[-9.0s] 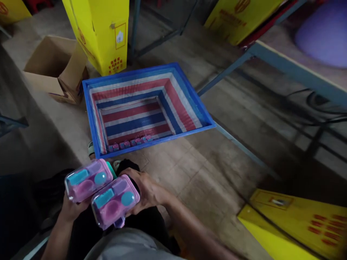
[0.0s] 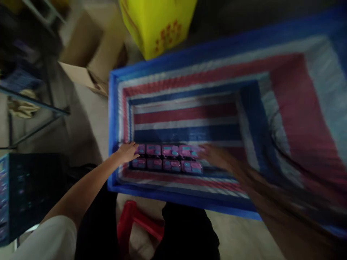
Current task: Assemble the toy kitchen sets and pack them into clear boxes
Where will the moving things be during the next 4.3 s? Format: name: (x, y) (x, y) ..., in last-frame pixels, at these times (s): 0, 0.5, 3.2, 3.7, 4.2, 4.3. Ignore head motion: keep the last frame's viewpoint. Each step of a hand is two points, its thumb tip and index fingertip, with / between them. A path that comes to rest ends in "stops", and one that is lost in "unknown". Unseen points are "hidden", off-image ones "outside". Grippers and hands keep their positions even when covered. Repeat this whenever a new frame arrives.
left hand: (139, 156)/(138, 148) outside outside unknown
right hand: (198, 152)/(199, 154) outside unknown

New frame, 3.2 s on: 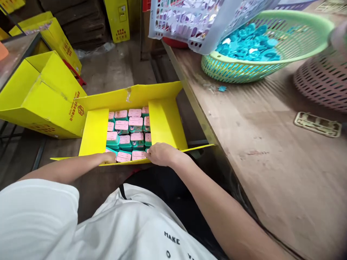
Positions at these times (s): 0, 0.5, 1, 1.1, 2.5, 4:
yellow cardboard carton: (133, 126) (133, 132) (133, 138) (144, 112) stops
pink and teal toy kitchen unit: hidden (95, 153) (95, 153) (95, 153) (96, 145) (306, 66)
pink and teal toy kitchen unit: (124, 157) (124, 157) (124, 157) (107, 154) (106, 145) outside

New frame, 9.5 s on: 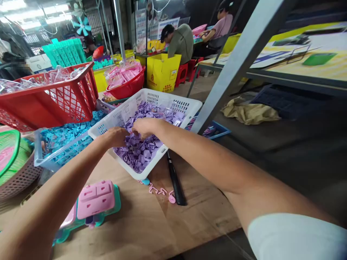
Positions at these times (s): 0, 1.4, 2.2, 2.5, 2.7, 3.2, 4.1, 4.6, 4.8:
bunch of small purple parts: hidden hidden hidden hidden hidden (133, 138) (111, 199) (92, 250) (92, 250)
small purple plastic part: hidden hidden hidden hidden hidden (139, 136) (133, 219) (135, 210) (136, 207)
small purple plastic part: hidden hidden hidden hidden hidden hidden (130, 224) (125, 209) (125, 209)
left hand: (124, 145)/(128, 140) (133, 150)/(134, 150) (139, 160)/(132, 153) (140, 156)/(137, 154) (140, 158)/(134, 156) (138, 144)/(132, 145) (100, 249)/(105, 241) outside/(77, 243) outside/(73, 245)
right hand: (143, 140)/(137, 136) (132, 122)/(125, 123) (145, 152)/(141, 149) (144, 157)/(144, 154) (146, 156)/(144, 153) (142, 146)/(139, 143) (138, 223)/(135, 223) (142, 225)/(134, 203) (136, 215)/(130, 202)

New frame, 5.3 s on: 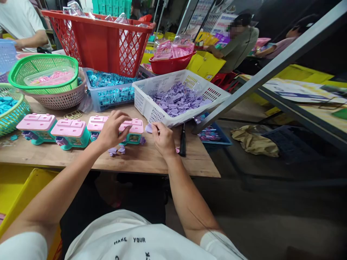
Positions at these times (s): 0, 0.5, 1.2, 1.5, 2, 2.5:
small purple plastic part: (149, 129) (138, 115) (138, 118) (137, 118) hidden hidden
small purple plastic part: (143, 141) (143, 141) (143, 141) (144, 140) (108, 116) (109, 112)
left hand: (131, 125)/(132, 121) (141, 119)/(136, 122) (138, 121)/(135, 119) (117, 110)/(115, 109) (112, 114)/(112, 113) (109, 113)/(111, 112)
right hand: (151, 125)/(147, 128) (138, 114)/(137, 118) (142, 121)/(140, 119) (145, 145)/(143, 142) (113, 115)/(108, 116) (108, 117)/(109, 114)

